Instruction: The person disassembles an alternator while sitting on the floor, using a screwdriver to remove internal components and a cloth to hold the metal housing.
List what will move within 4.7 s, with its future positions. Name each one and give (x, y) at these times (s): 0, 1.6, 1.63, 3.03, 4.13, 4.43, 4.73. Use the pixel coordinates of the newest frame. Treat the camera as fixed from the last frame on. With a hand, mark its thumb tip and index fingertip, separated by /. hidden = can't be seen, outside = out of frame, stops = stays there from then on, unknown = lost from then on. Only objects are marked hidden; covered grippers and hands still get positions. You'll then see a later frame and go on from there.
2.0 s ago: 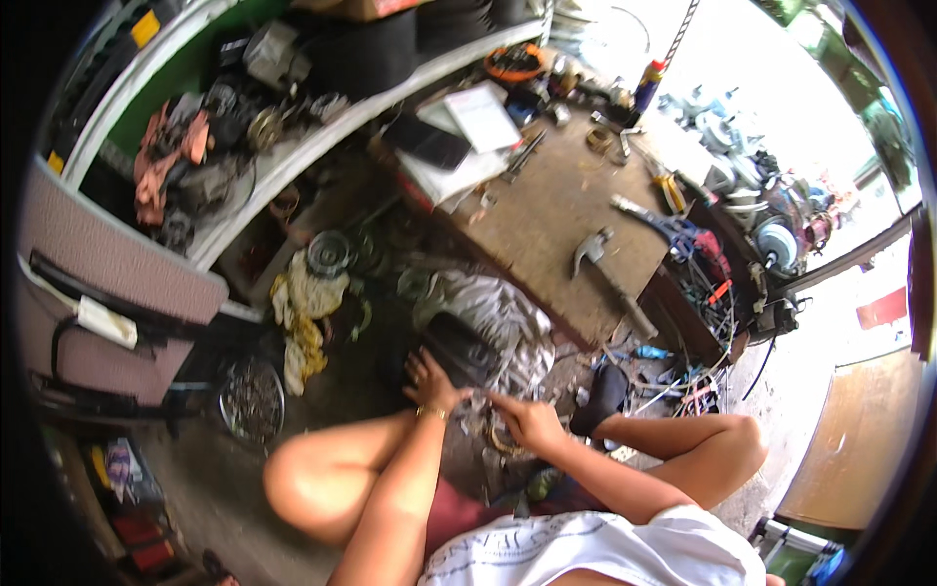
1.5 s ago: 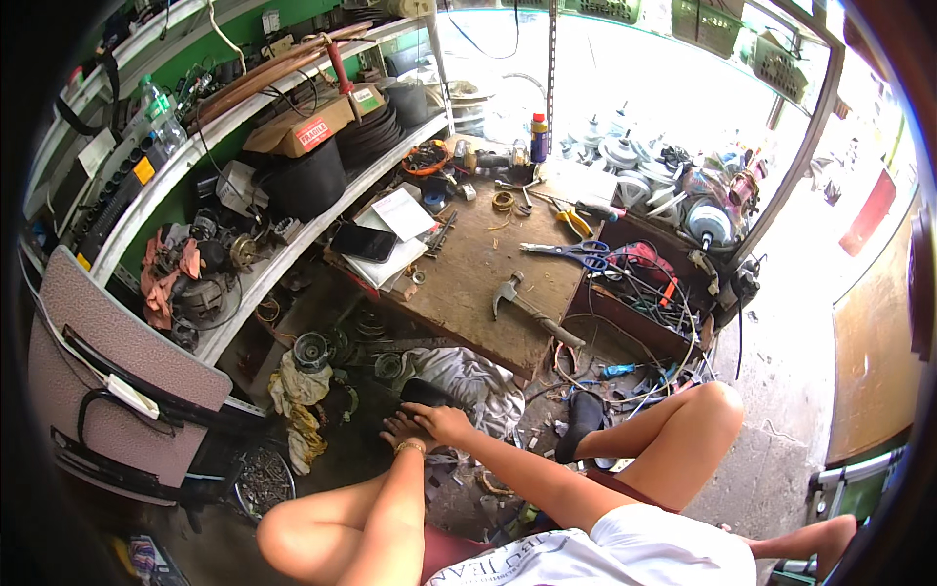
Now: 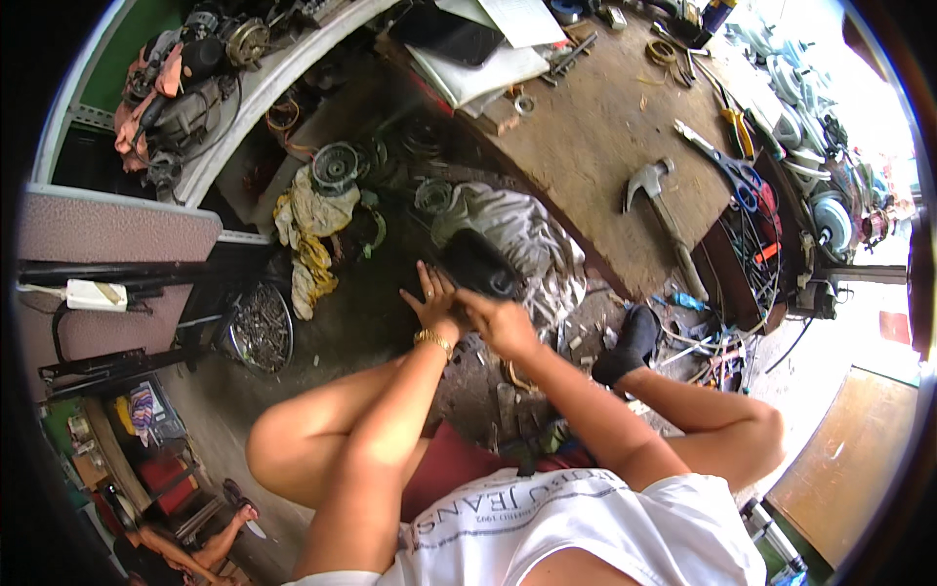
black motor housing: (479, 268) (462, 274) (462, 272) hidden (469, 261) (460, 270) (459, 266)
dark hacksaw: (433, 265) (474, 321) (474, 314) (469, 303) (426, 257) (482, 305) (443, 244)
right hand: (468, 315)/(459, 295) (516, 362)/(501, 342) (506, 348)/(492, 328) (514, 351)/(497, 331) (485, 305)/(475, 288) (524, 344)/(508, 327) (495, 279)/(483, 263)

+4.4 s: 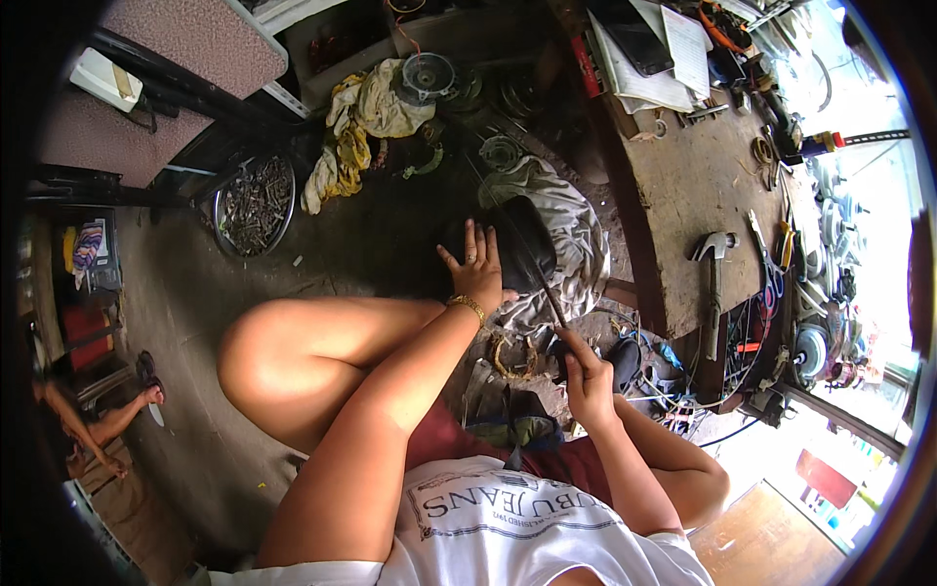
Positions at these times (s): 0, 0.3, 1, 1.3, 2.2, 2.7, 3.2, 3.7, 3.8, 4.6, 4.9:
black motor housing: (520, 246) (521, 242) (529, 237) (515, 242) (521, 236) (524, 239) (528, 232) (523, 228) (520, 225) (514, 253) (495, 239)
dark hacksaw: (545, 290) (530, 215) (513, 212) (513, 255) (519, 209) (530, 206) (526, 202) (520, 171) (526, 176) (509, 242) (496, 223)
left hand: (516, 299)/(487, 231) (521, 289)/(492, 219) (511, 292)/(486, 218) (502, 295)/(474, 221) (501, 296)/(484, 220) (511, 290)/(491, 213) (516, 289)/(496, 216) (519, 274)/(499, 202) (519, 271)/(494, 202) (479, 313)/(462, 291) (465, 297)/(454, 272)
right hand: (568, 344)/(559, 322) (561, 272)/(556, 252) (536, 281)/(533, 255) (535, 314)/(530, 284) (548, 281)/(546, 254) (562, 271)/(559, 245) (565, 268)/(557, 244) (547, 222)/(542, 200) (546, 221)/(543, 200) (506, 311)/(510, 287) (510, 284)/(513, 260)

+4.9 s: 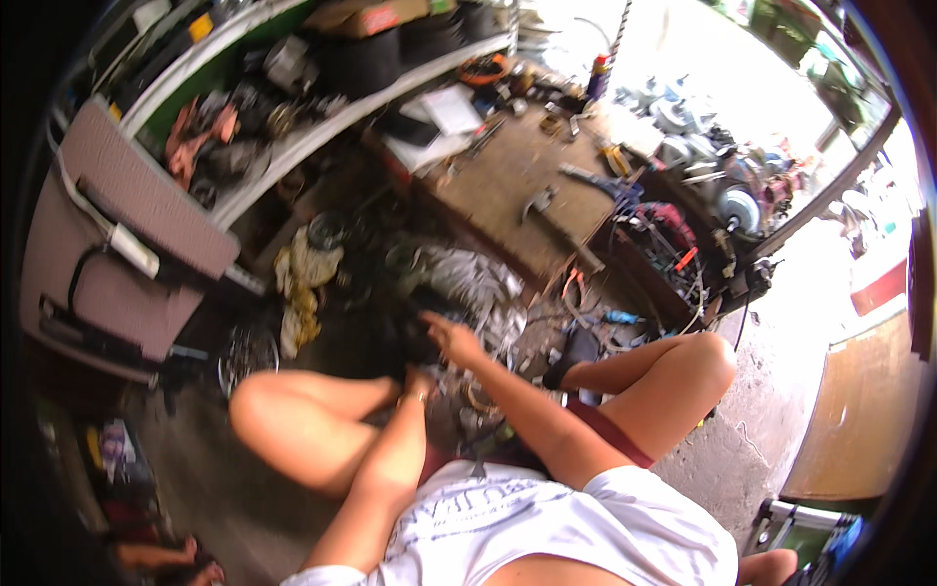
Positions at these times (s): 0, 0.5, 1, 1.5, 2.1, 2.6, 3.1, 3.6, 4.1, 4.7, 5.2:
dark hacksaw: (398, 297) (402, 299) (413, 306) (412, 322) (413, 292) (407, 313) (414, 314) (418, 323) (409, 315) (389, 297) (394, 297)
left hand: (429, 379)/(413, 366) (438, 364)/(411, 352) (451, 362)/(409, 318) (444, 363)/(401, 322) (444, 363)/(399, 318) (434, 359)/(394, 319) (435, 356)/(393, 315) (433, 362)/(392, 319) (432, 360)/(392, 321) (427, 349)/(390, 319) (424, 359)/(386, 315)
right hand: (430, 332)/(425, 316) (439, 331)/(429, 313) (443, 347)/(434, 324) (450, 367)/(438, 345) (446, 340)/(438, 321) (452, 360)/(440, 342) (449, 351)/(437, 332) (448, 358)/(437, 341) (441, 359)/(431, 340) (415, 336)/(409, 320) (424, 344)/(415, 328)

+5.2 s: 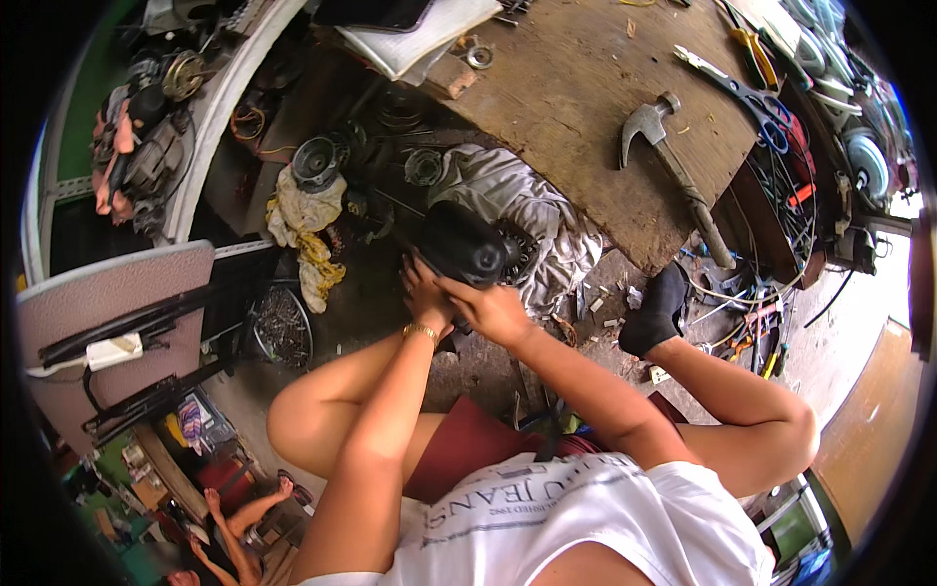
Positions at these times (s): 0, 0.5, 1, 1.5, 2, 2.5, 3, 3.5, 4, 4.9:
dark hacksaw: (411, 251) (401, 239) (421, 266) (409, 252) (404, 252) (406, 244) (402, 247) (411, 246) (404, 245) (405, 228)
right hand: (461, 311)/(446, 290) (450, 298)/(437, 276) (472, 315)/(454, 293) (451, 296)/(437, 274) (455, 300)/(441, 278) (460, 302)/(444, 281) (456, 301)/(441, 279) (468, 311)/(451, 289) (461, 302)/(446, 280) (453, 279)/(438, 257)

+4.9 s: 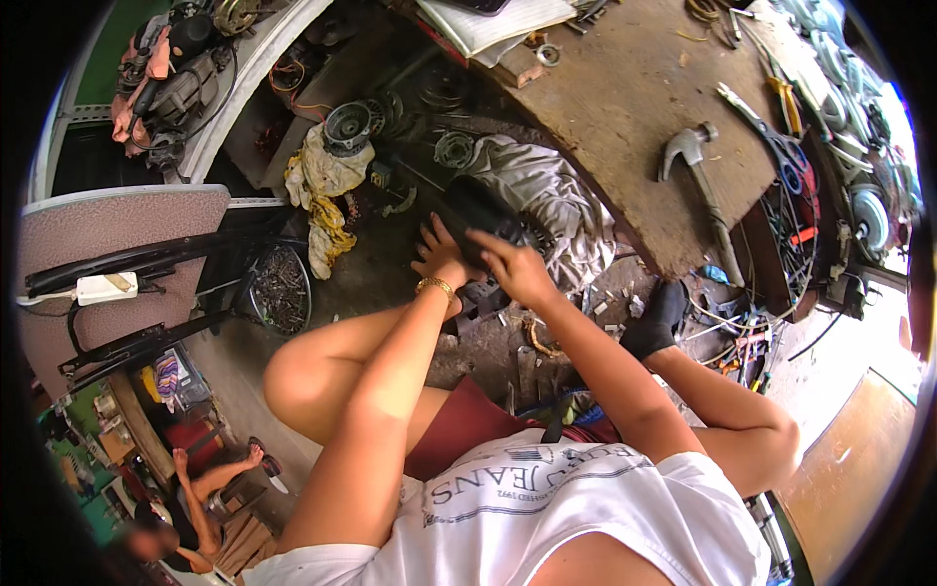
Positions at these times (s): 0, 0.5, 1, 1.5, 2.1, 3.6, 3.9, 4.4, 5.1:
black motor housing: (480, 218) (474, 219) (465, 225) (479, 206) (473, 219) (466, 234) stops
dark hacksaw: (438, 201) (535, 196) (566, 250) (589, 349) (589, 349) (575, 261) (573, 250) (604, 258) (607, 270)
left hand: (480, 275)/(431, 214) (466, 262)/(427, 210) (445, 248)/(422, 209) (484, 229)/(452, 240) (471, 265)/(450, 254) (476, 290)/(454, 278) (475, 296)/(453, 285) (476, 295)/(453, 282) (477, 288)/(456, 272)
right hand: (481, 259)/(470, 234) (575, 267)/(573, 231) (583, 317)/(571, 282) (781, 345)/(803, 290) (756, 315)/(758, 279) (576, 324)/(586, 307) (581, 321)/(577, 303) (619, 317)/(618, 304) (556, 289)/(561, 279)

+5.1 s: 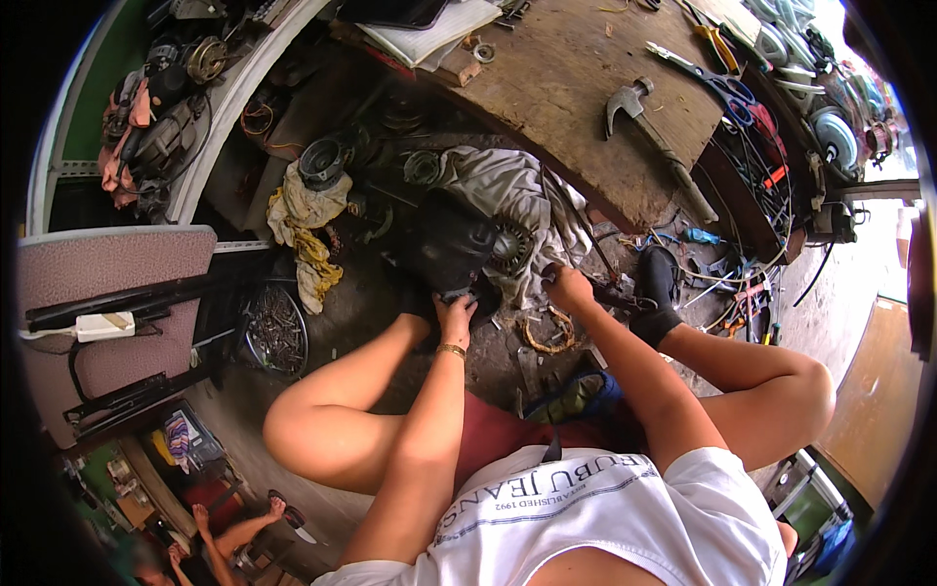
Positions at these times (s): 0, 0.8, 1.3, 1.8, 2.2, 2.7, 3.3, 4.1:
black motor housing: (445, 243) (445, 237) (462, 252) (461, 250) (467, 255) (472, 255) (481, 256) (485, 241)
dark hacksaw: (586, 245) (586, 245) (586, 245) (577, 237) (579, 237) (574, 248) (496, 245) (442, 194)
round slotted metal stator: (507, 246) (506, 249) (525, 258) (532, 266) (532, 266) (532, 266) (532, 266) hidden
left hand: (467, 296)/(444, 284) (435, 269)/(443, 278) (443, 286)/(449, 294) (455, 282)/(430, 274) (460, 287)/(439, 275) (462, 292)/(441, 278) (453, 256)/(431, 247) (504, 287)/(448, 234)
right hand: (544, 283)/(547, 273) (512, 281)/(527, 254) (535, 285)/(541, 258) (593, 295)/(601, 268) (605, 298)/(595, 281) (600, 300)/(605, 271) (561, 285)/(550, 246) (504, 229)/(486, 206)

